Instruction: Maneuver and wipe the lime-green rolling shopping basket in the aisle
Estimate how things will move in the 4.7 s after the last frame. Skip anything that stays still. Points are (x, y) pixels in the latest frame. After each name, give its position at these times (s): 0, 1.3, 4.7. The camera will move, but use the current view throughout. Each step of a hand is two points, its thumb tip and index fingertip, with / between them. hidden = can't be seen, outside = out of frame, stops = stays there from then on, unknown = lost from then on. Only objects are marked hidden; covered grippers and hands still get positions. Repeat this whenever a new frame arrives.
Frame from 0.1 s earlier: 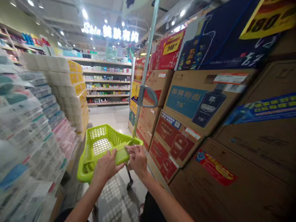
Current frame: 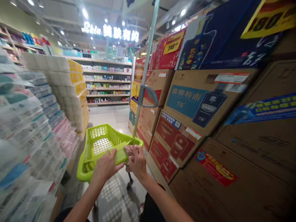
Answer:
left hand: (124, 162)/(117, 151) (125, 159)/(117, 150) (119, 166)/(115, 175)

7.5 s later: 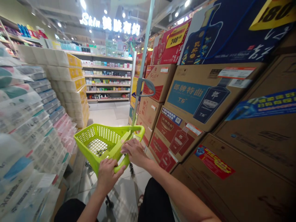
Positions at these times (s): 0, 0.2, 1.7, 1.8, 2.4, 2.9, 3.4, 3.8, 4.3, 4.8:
lime-green rolling shopping basket: (106, 145) (106, 148) (104, 154) (105, 153) (103, 150) (103, 151) (105, 153) (104, 151) stops
pink cleaning cloth: (125, 149) (132, 135) hidden (121, 141) (132, 134) (129, 142) (130, 152) (131, 160) (135, 149) (139, 146)
left hand: (123, 166)/(117, 170) (128, 165)/(122, 169) (137, 174)/(129, 176) (136, 174)/(129, 176) (125, 179)/(116, 170) (134, 174)/(123, 167) (137, 175)/(127, 166) (133, 171)/(124, 167) (133, 169)/(125, 165) (133, 167)/(126, 164)
right hand: (128, 148)/(123, 149) (133, 138)/(129, 139) unknown

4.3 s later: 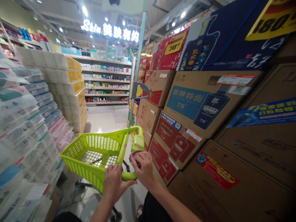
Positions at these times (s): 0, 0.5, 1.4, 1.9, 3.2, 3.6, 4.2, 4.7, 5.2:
lime-green rolling shopping basket: (100, 158) (100, 157) (98, 159) (93, 162) (89, 166) (87, 166) (85, 166) (86, 166) (88, 166)
pink cleaning cloth: (134, 156) (138, 153) (139, 158) (140, 155) (138, 144) (131, 147) (135, 154) (136, 155) (135, 158)
left hand: (132, 177)/(123, 174) (132, 175)/(125, 172) (132, 175)/(127, 171) (111, 173)/(105, 174) (116, 166)/(111, 169) (114, 164)/(110, 167) (112, 167)/(108, 169) (113, 169)/(109, 171) (115, 168)/(110, 168)
right hand: (133, 158)/(132, 163) (139, 155)/(138, 158) (140, 162)/(139, 164) (141, 159)/(140, 159) (138, 145)/(136, 146) (131, 153)/(128, 152) (133, 144)/(132, 146) (141, 144)/(139, 143) (142, 155)/(146, 152)

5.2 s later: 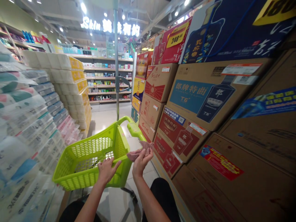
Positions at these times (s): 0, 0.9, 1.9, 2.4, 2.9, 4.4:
pink cleaning cloth: (139, 152) (142, 149) (136, 154) (134, 156) (133, 154) (127, 153)
left hand: (120, 161)/(115, 161) (121, 159)/(117, 161) (114, 164)/(110, 163) (113, 164)/(109, 163) (114, 160)/(111, 160) (95, 169)/(94, 169)
right hand: (146, 149)/(150, 146) (145, 148)/(152, 145) (136, 157)/(142, 150) (136, 159)/(138, 153) (135, 158)/(136, 152) (128, 155)/(126, 149)

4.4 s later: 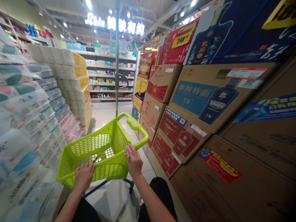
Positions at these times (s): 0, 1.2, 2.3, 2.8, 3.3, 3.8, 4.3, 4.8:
lime-green rolling shopping basket: (98, 152) (105, 151) (110, 150) (110, 149) (110, 150) (111, 151) (113, 148) (112, 146)
pink cleaning cloth: (128, 151) (114, 162) hidden hidden hidden hidden hidden hidden
left hand: (96, 165)/(94, 165) (96, 172)/(96, 173) (97, 187)/(99, 176) (99, 184)/(102, 174) (95, 182)/(99, 177) (98, 186)/(101, 180) (105, 183)/(107, 179) (107, 183)/(108, 178)
right hand: (129, 153)/(127, 146) (117, 157)/(115, 155) (108, 174)/(105, 168) (113, 172)/(110, 165) (116, 172)/(113, 166) (114, 182)/(110, 178) (117, 182)/(114, 177) (118, 185)/(114, 179)

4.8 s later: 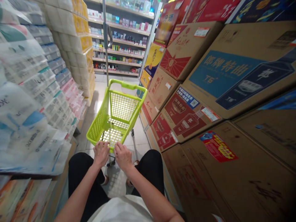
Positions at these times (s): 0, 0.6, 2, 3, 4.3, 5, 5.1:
lime-green rolling shopping basket: (115, 118) (116, 119) (113, 122) (115, 124) (116, 124) (115, 122) (115, 122)
pink cleaning cloth: hidden hidden (116, 146) (122, 140) (124, 139) hidden hidden
left hand: (108, 148)/(110, 144) (107, 149)/(111, 144) (108, 146)/(105, 148) (108, 148)/(105, 150) (107, 147)/(105, 150) (104, 143)/(104, 146) (103, 143)/(103, 146)
right hand: (118, 150)/(115, 146) (119, 149)/(117, 144) (118, 147)/(114, 142) (124, 140)/(120, 136) (126, 139)/(122, 134) (122, 140)/(118, 136) (119, 141)/(116, 139)

